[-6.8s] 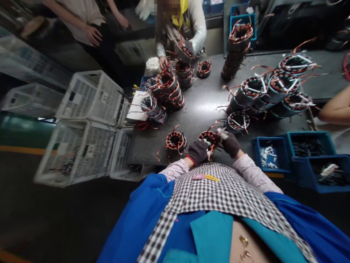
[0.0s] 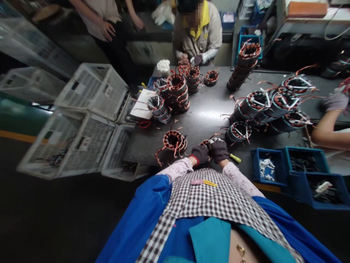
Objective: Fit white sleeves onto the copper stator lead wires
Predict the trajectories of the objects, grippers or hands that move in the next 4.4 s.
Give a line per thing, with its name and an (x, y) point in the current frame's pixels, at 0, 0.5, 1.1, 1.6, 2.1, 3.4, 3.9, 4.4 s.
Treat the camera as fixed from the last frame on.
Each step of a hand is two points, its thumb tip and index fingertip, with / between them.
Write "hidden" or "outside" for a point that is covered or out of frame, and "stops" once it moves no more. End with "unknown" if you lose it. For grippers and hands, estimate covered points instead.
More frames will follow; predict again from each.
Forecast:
copper-wound stator: (208, 148) (209, 148) (206, 149) (209, 150) (210, 149) (206, 148) (210, 147) (179, 136)
left hand: (210, 158)/(209, 152) (210, 155)/(207, 152) (206, 154)/(206, 155) (204, 145)/(203, 149) (209, 152)/(210, 147) (214, 158)/(216, 155) (221, 157)/(214, 154) (191, 146)/(185, 145)
right hand: (208, 145)/(208, 143) (214, 134)/(213, 138) (209, 144)/(207, 142) (208, 145)/(205, 144) (227, 149)/(227, 148) (213, 137)/(211, 137) (223, 149)/(217, 149) (223, 159)/(221, 159)

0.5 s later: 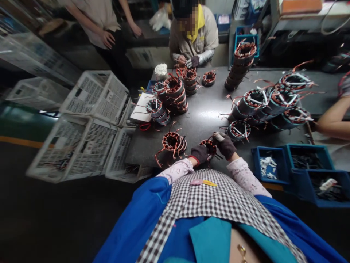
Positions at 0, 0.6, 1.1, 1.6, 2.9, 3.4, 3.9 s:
copper-wound stator: (208, 148) (206, 149) (207, 150) (209, 149) (206, 148) (209, 147) (177, 137)
left hand: (210, 155)/(206, 152) (206, 155)/(205, 155) (203, 146)/(202, 149) (208, 152)/(209, 148) (213, 158)/(216, 155) (220, 157)/(213, 154) (189, 146)/(183, 146)
right hand: (213, 134)/(212, 138) (209, 144)/(207, 142) (207, 145)/(204, 144) (226, 148)/(226, 147) (211, 137)/(210, 137) (222, 149)/(216, 148) (223, 159)/(221, 158)

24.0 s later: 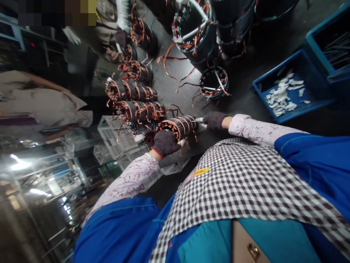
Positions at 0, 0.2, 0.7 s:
right hand: (202, 128)/(201, 127) (196, 127)/(194, 125) (205, 128)/(203, 122)

